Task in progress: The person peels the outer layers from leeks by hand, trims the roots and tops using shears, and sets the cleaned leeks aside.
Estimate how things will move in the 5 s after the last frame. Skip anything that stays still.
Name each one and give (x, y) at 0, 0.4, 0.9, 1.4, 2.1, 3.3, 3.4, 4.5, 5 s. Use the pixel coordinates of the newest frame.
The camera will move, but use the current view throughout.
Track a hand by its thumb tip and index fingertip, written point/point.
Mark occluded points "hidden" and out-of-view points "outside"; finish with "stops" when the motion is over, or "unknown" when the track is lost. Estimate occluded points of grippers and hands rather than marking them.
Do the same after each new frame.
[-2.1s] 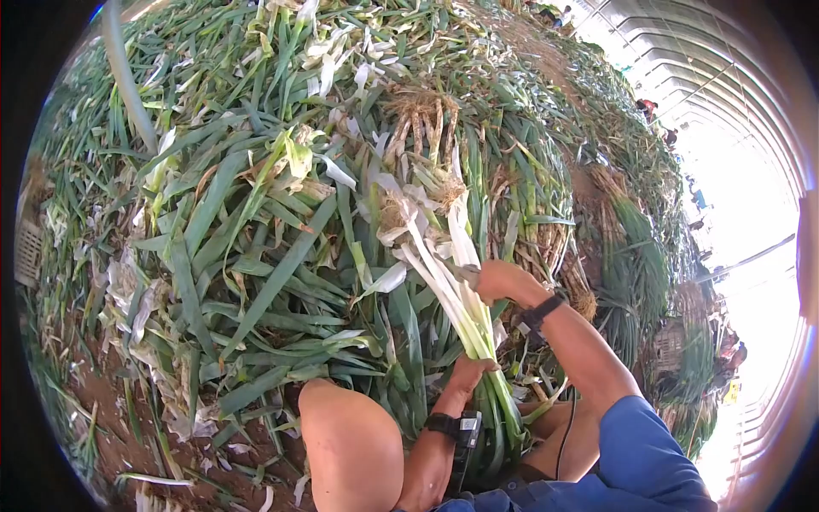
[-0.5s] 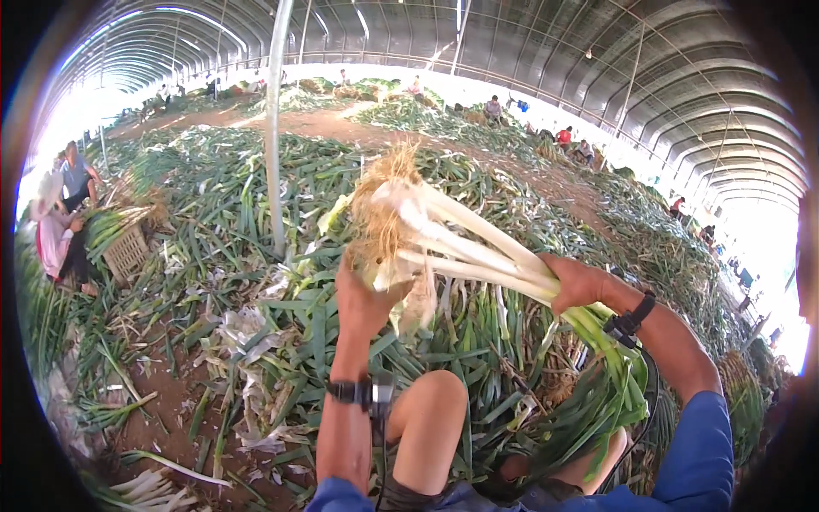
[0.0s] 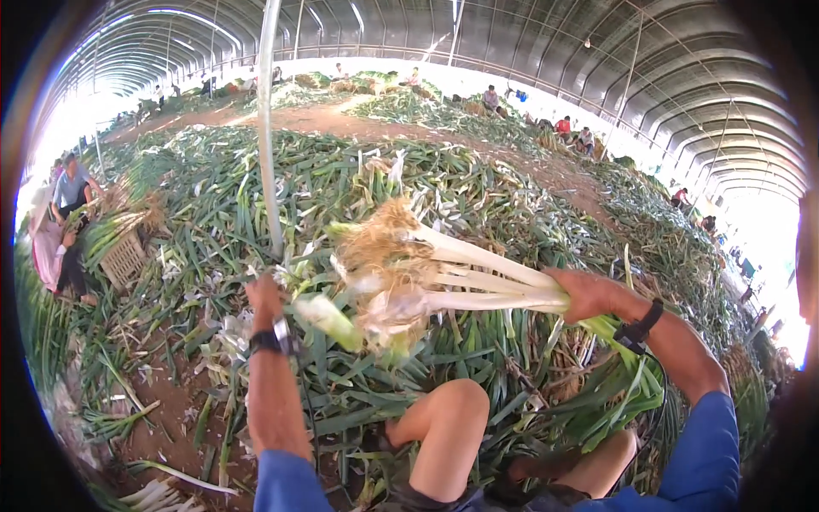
bunch of leeks: (525, 292) (530, 315) (532, 323) (522, 343) (526, 345) (542, 329) (540, 329) (517, 347) (527, 327)
left hand: (272, 281)/(277, 282) (436, 275)/(406, 242) (409, 284)/(407, 267) (421, 316)/(423, 287) (320, 289)/(311, 277) (379, 301)/(373, 282) (397, 299)/(394, 276) (392, 308)/(394, 303) (437, 314)/(447, 302)
right hand: (567, 318)/(546, 272) (565, 338)/(546, 306) (567, 349)/(548, 312) (558, 371)/(535, 340) (560, 376)/(543, 341) (564, 366)/(553, 330) (563, 366)/(553, 329) (548, 375)/(532, 341) (555, 364)/(537, 326)

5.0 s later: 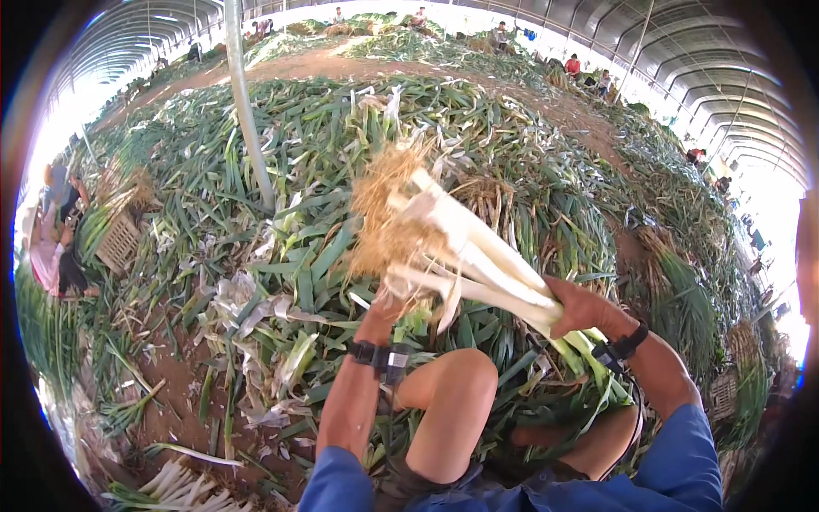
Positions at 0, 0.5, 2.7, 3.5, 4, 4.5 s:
bunch of leeks: (518, 288) (524, 288) (488, 285) (522, 268) (582, 278) (539, 353)
left hand: (410, 276)/(421, 259) (299, 231)/(287, 235) (375, 259)/(375, 254) (299, 266)/(301, 266) (528, 241)/(520, 214) (525, 400)/(529, 390)
right hand: (552, 335)/(530, 286) (555, 325)/(538, 286) (524, 319)/(514, 282) (561, 302)/(554, 265) (614, 265)/(603, 243) (548, 344)/(540, 335)

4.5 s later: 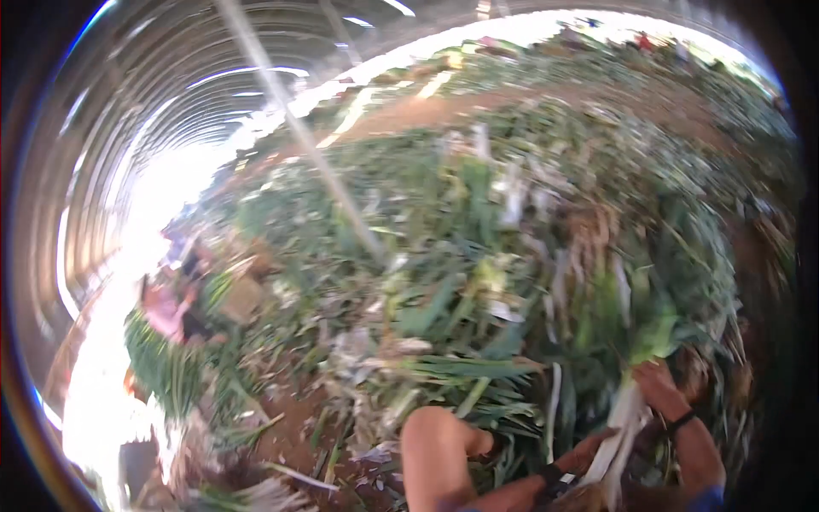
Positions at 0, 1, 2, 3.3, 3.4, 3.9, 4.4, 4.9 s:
bunch of leeks: (630, 403) (607, 404) (632, 478) hidden hidden hidden hidden hidden
thin peeled leek: (554, 410) (554, 410) (554, 410) (554, 410) (554, 410) (539, 433) (535, 423) (610, 374)
left hand: (605, 457)/(614, 445) (581, 463)/(582, 457) (706, 407)/(709, 409) (574, 428)/(576, 423) (548, 430)/(547, 438) (537, 457)/(528, 459) (532, 451)/(523, 444) (620, 411)/(616, 395)
right hand: (641, 391)/(634, 382) (593, 453)/(597, 456) outside/(629, 503) unknown

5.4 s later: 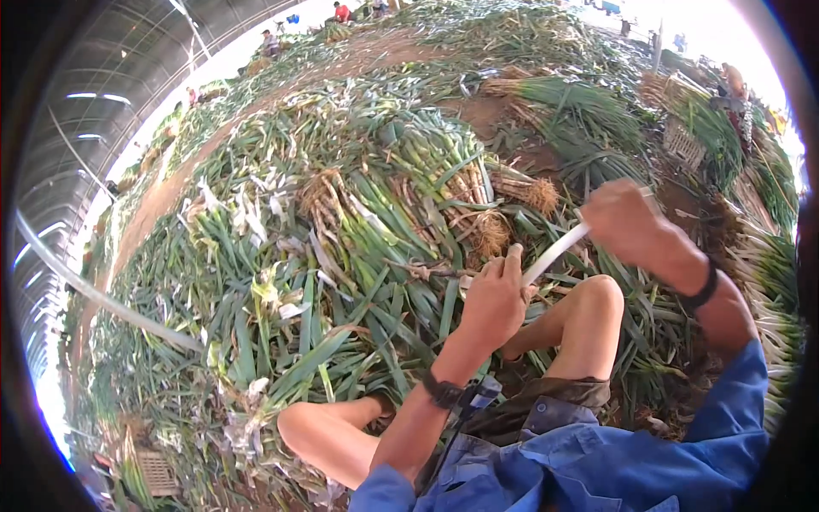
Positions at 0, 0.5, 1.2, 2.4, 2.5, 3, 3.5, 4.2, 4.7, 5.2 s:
trimming shears: (427, 273) (427, 273) (427, 273) (425, 258) (436, 246) (447, 229) (443, 213) (445, 194) (443, 192) (462, 305)
large leafy leek: hidden hidden hidden (332, 257) (332, 257) (332, 257) (328, 249) (329, 183) (386, 219) (422, 292)
left hand: (530, 289)/(521, 258) (444, 362)/(438, 347) (402, 360)/(391, 344) (368, 313)/(364, 308) (363, 326)/(360, 318) (275, 341)/(275, 343) (333, 269)/(328, 270) (349, 194)/(350, 193) (391, 255)/(394, 254) (439, 320)/(434, 318)
right hand: (598, 226)/(600, 226) (781, 251)/(779, 242) (480, 271)/(471, 262) (448, 268)/(445, 251) (455, 261)/(455, 242) (465, 248)/(462, 224) (450, 245)/(451, 212) (444, 225)/(455, 200) (460, 211)/(469, 206) (494, 307)/(495, 302)

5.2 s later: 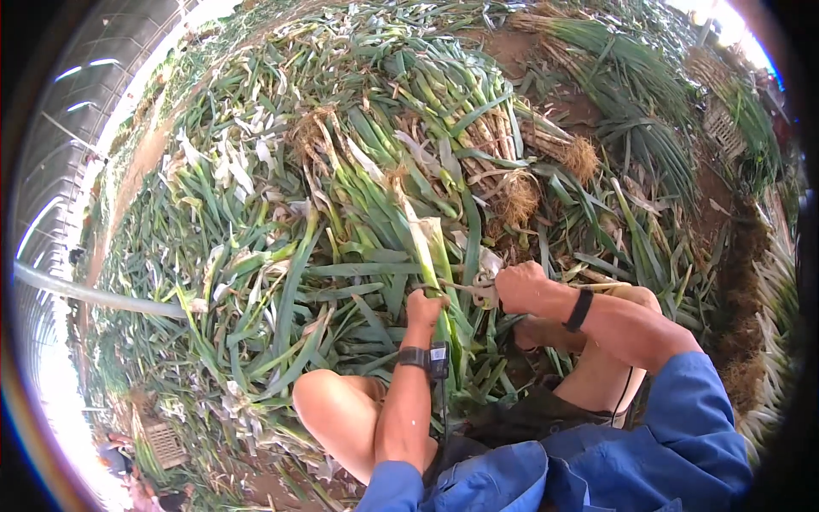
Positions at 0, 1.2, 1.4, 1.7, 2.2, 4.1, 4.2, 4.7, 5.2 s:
trimming shears: (476, 292) (483, 294) (469, 294) (478, 258) (484, 189) (445, 225) (451, 237) (447, 229) (411, 236)
large leafy leek: (427, 271) (438, 270) (423, 270) (424, 265) (414, 272) (417, 268) (414, 269) (426, 302) (164, 324)
left hand: (446, 298)/(441, 293) (435, 292)/(439, 286) (424, 291)/(432, 286) (421, 287)/(428, 281) (419, 300)/(421, 291) (413, 284)/(397, 281) (432, 284)/(418, 281) (445, 310)/(449, 312) (173, 293)/(179, 298)
right hand: (513, 298)/(515, 291) (516, 305)/(516, 298) (510, 302)/(512, 298) (507, 260)/(510, 255) (481, 227)/(507, 234) (475, 226)/(483, 224) (482, 242)/(491, 239) (482, 240)/(487, 236) (453, 233)/(460, 225)

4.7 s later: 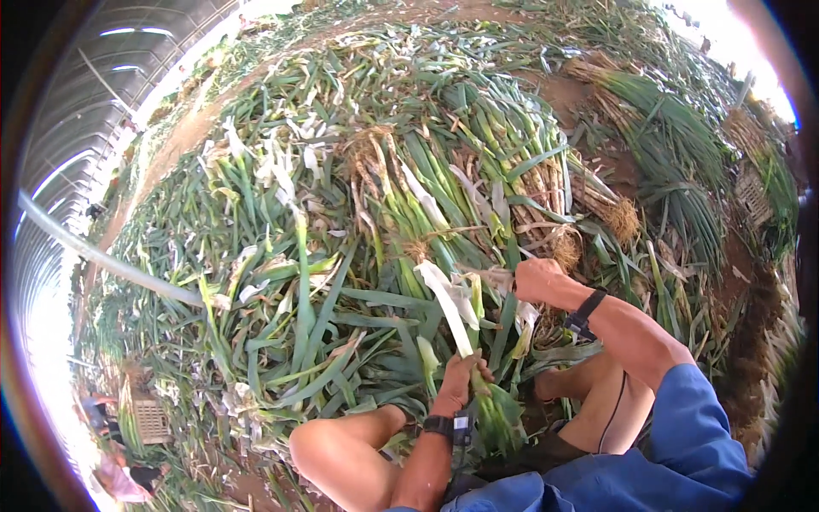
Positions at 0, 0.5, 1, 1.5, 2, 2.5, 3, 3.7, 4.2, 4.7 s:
trimming shears: (493, 278) (464, 277) (426, 252) (414, 249) (390, 253) (445, 283) (461, 282) (452, 258) (436, 253) (442, 274)
large leafy leek: (465, 348) (206, 314) (370, 267) (379, 279) (395, 323) (374, 312) (357, 306) (307, 290) (398, 279) (390, 291)
slender leek with loose skin: hidden hidden (372, 242) (379, 260) (388, 294) (373, 288) (358, 286) hidden hidden hidden
leafy leek with brown skin: hidden hidden (345, 218) (345, 218) (345, 218) (345, 218) (345, 218) (345, 218) (345, 218) (347, 242)
left hand: (476, 356)/(479, 358) (201, 295)/(206, 301) (378, 264)/(370, 265) (395, 277)/(397, 280) (404, 320)/(411, 324) (384, 314)/(390, 305) (369, 301)/(371, 297) (323, 279)/(322, 282) (409, 274)/(402, 277) (404, 284)/(403, 278)
right hand: (523, 293)/(528, 289) (500, 284)/(506, 276) (448, 259)/(459, 256) (435, 256)/(444, 256) (409, 263)/(418, 263) (462, 288)/(476, 284) (470, 285)/(493, 284) (464, 261)/(482, 259) (455, 259)/(468, 259) (451, 275)/(471, 276)

